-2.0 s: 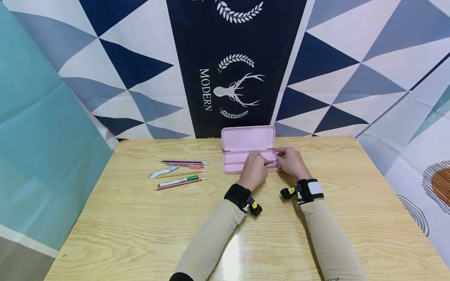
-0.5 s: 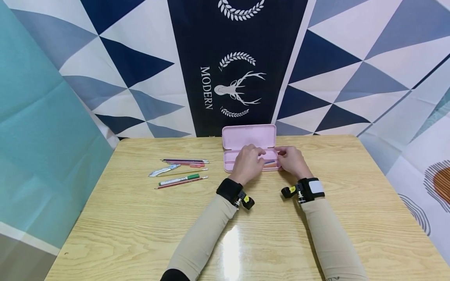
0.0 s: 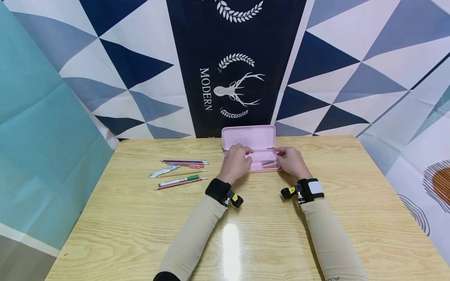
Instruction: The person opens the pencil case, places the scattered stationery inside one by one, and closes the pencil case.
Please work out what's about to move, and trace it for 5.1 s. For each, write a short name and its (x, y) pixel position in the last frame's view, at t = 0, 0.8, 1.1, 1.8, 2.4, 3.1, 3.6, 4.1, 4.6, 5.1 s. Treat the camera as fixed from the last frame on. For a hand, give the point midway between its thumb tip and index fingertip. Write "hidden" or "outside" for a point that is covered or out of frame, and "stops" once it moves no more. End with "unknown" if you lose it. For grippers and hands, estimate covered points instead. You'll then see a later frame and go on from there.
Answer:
left hand: (258, 155) (236, 151) (226, 150) (201, 149) (189, 150) (177, 154) (179, 156) (180, 159) (180, 161) (181, 164)

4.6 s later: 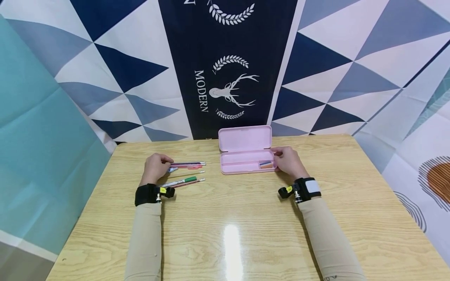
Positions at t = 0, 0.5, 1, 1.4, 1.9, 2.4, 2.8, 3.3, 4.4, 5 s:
dark blue pencil: (183, 163) (183, 162) (182, 162) (182, 162) (181, 157) (181, 152) (182, 146) (184, 147) (195, 149) (201, 151)
left hand: (178, 162) (178, 165) (177, 166) (177, 166) (176, 163) (177, 157) (176, 152) (177, 153) (189, 154) (196, 155)

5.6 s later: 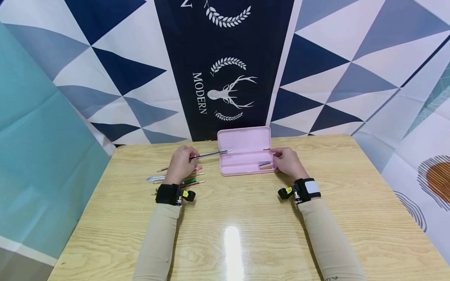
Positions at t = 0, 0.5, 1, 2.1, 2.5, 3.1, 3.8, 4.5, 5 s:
dark blue pencil: (208, 155) (215, 155) (222, 157) (238, 158) (242, 159) (246, 159) (248, 160) hidden hidden
left hand: (204, 158) (210, 158) (218, 160) (232, 160) (235, 160) (240, 160) (243, 160) stops

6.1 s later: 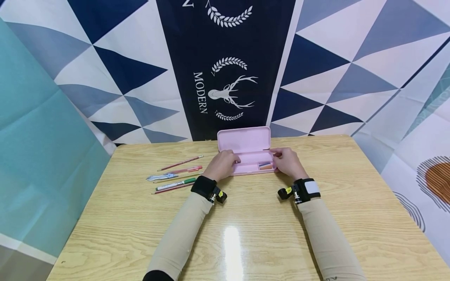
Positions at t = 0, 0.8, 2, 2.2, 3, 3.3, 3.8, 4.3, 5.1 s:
left hand: (244, 163) (244, 158) (227, 154) (223, 154) (208, 156) (206, 157) (198, 156) (190, 156) (181, 161)

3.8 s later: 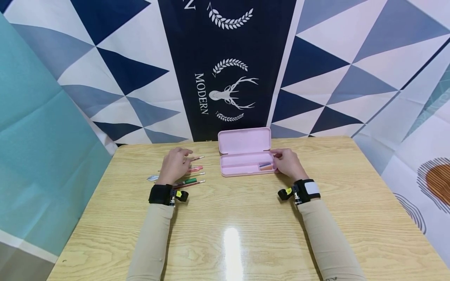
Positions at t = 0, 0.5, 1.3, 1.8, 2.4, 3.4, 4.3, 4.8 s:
red pencil: (194, 159) (194, 159) (194, 159) (194, 159) (183, 164) (182, 164) (184, 160) (186, 157)
left hand: (199, 156) (191, 157) (182, 161) (180, 163) (181, 165) (180, 167) (181, 163) (182, 161)

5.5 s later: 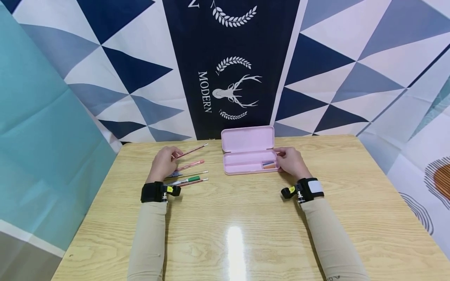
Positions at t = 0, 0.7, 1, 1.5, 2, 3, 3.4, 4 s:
red pencil: (188, 153) (193, 153) (196, 154) (201, 155) (202, 155) (214, 155) (217, 155) (225, 154)
left hand: (185, 159) (190, 158) (194, 159) (198, 160) (201, 160) (212, 159) (214, 157) (222, 156)

